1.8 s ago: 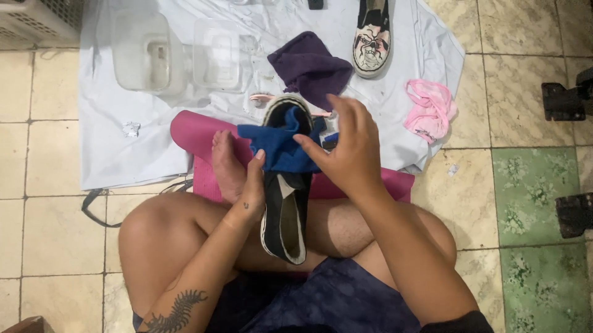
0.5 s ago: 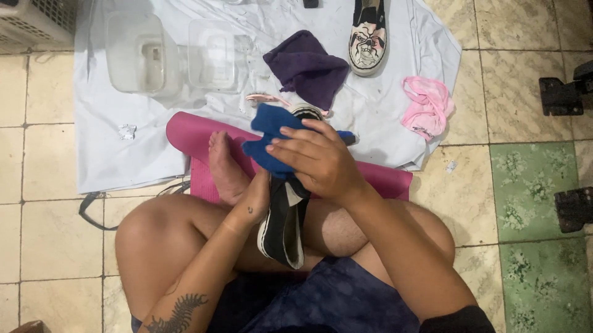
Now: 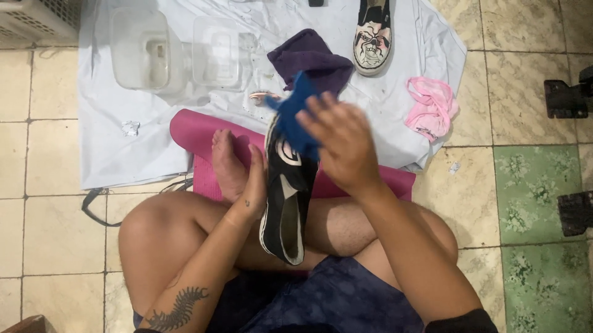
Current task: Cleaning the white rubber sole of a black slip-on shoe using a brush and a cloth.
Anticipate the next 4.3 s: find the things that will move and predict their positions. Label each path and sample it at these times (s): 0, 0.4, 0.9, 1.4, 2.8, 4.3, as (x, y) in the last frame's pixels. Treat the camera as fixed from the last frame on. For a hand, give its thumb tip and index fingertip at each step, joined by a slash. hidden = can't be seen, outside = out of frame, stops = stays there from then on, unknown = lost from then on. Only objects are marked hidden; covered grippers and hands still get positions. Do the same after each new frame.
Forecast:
black slip-on shoe with round emblem: (288, 180) (281, 174) (275, 162) (272, 165) (275, 166) (278, 160)
blue cloth: (298, 116) (276, 139) (321, 111) (288, 137) (388, 110) (376, 89)
wooden scrub brush: hidden (317, 122) (317, 122) (317, 122) (317, 122) (314, 81)
left hand: (251, 142)/(224, 126) (244, 142)/(223, 127) (234, 137)/(223, 126) (226, 146)/(220, 131) (240, 137)/(225, 124) (243, 137)/(231, 127)
right hand: (324, 130)/(298, 116) (298, 149)/(279, 145) (344, 124)/(333, 102) (308, 147)/(294, 133) (401, 104)/(392, 94) (317, 91)/(325, 77)

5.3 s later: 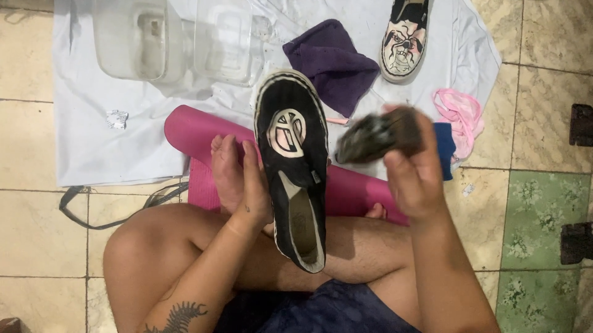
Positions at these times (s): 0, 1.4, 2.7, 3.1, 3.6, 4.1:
black slip-on shoe with round emblem: (293, 169) (294, 172) (303, 180) (301, 182) (297, 178) (302, 181)
wooden scrub brush: (378, 136) (364, 186) (347, 177) (345, 181) (335, 188) (341, 160)
left hand: (263, 148)/(265, 140) (288, 167)/(309, 158) (254, 143)/(240, 159) stops
right hand: (390, 157)/(393, 110) (377, 205)/(339, 174) (350, 205)/(336, 144) (350, 213)/(333, 154) (337, 220)/(321, 161) (332, 206)/(323, 147)

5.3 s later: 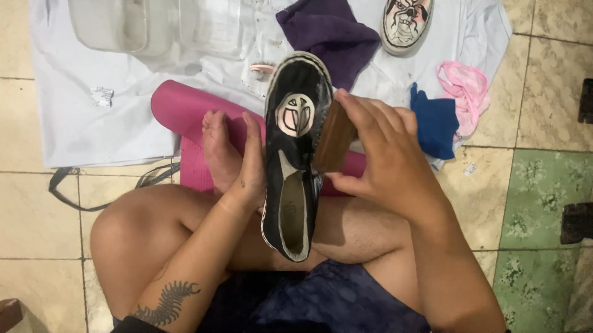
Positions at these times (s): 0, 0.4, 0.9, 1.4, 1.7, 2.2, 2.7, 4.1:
black slip-on shoe with round emblem: (295, 155) (290, 155) (289, 153) (294, 159) (295, 161) (306, 174) (306, 176) (301, 172)
wooden scrub brush: (333, 136) (325, 172) (328, 141) (323, 158) (330, 167) (356, 104) (360, 107) (325, 157)
left hand: (245, 120)/(230, 135) (243, 118)/(231, 134) (237, 118)/(232, 135) (244, 121)/(232, 136) (245, 121)/(232, 137) (266, 132)/(229, 119) (275, 129)/(330, 137) (275, 133)/(314, 146)
right hand: (324, 189)/(329, 103) (329, 206)/(315, 124) (317, 198)/(323, 111) (325, 207)/(317, 123) (334, 208)/(323, 126) (345, 141)/(371, 79) (335, 147)/(387, 76) (318, 192)/(334, 102)

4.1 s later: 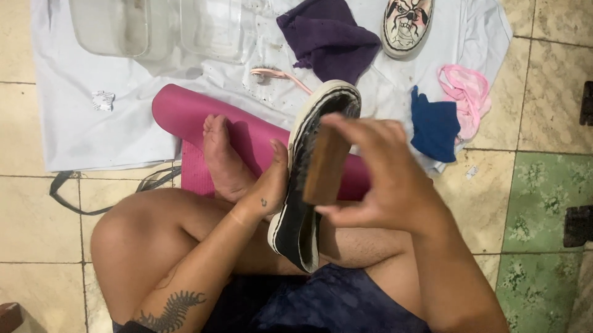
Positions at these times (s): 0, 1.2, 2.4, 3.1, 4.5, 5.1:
wooden scrub brush: (325, 164) (325, 158) (353, 141) (309, 156) (324, 165) (342, 124)
left hand: (275, 138)/(315, 151) (272, 137)/(327, 136) (251, 135)/(227, 126) (239, 129)/(234, 141) (245, 133)/(236, 133) (244, 135)/(225, 121)
right hand: (318, 198)/(334, 109) (327, 202)/(323, 123) (342, 186)/(366, 99) (307, 201)/(315, 116) (321, 205)/(316, 128) (328, 171)/(342, 101)

